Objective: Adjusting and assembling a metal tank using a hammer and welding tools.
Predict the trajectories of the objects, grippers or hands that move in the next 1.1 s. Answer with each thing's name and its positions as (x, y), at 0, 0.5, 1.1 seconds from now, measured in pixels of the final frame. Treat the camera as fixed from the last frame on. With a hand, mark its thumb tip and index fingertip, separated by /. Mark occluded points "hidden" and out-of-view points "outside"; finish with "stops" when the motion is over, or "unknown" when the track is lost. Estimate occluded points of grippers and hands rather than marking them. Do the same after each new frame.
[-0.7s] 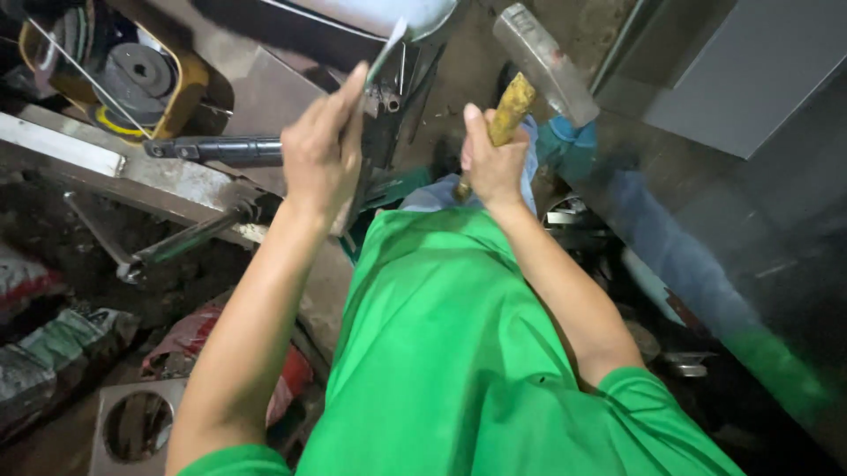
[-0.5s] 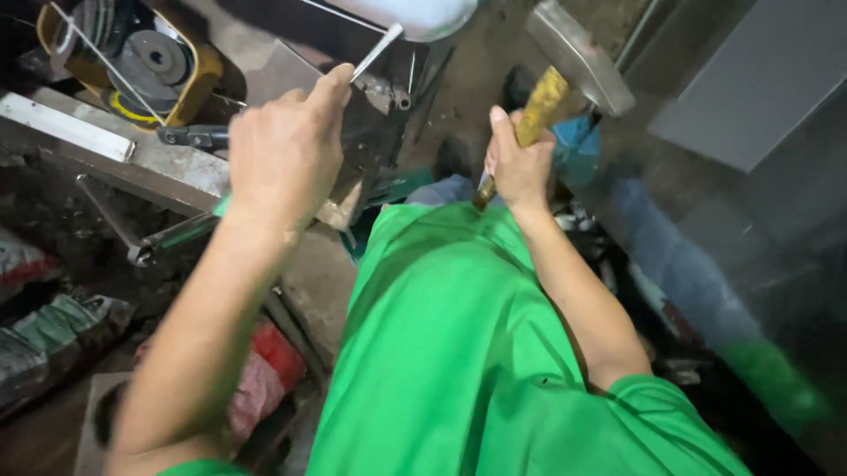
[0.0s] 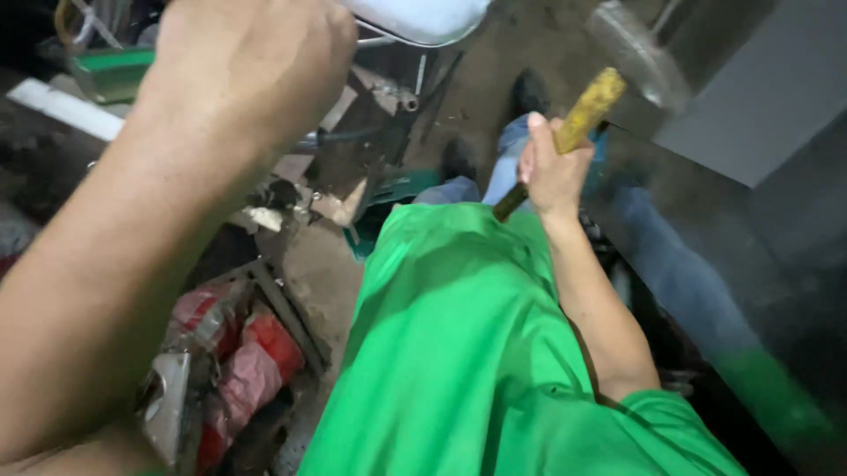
hammer with yellow handle: (606, 87) (606, 82) (560, 109)
flat screwdriver with green handle: (199, 63) (211, 15) (438, 82)
left hand: (324, 34)/(317, 42) (364, 23)/(362, 29) (440, 76)/(436, 85)
right hand: (537, 120)/(548, 158) (535, 118)/(541, 156) (513, 135)/(521, 167)

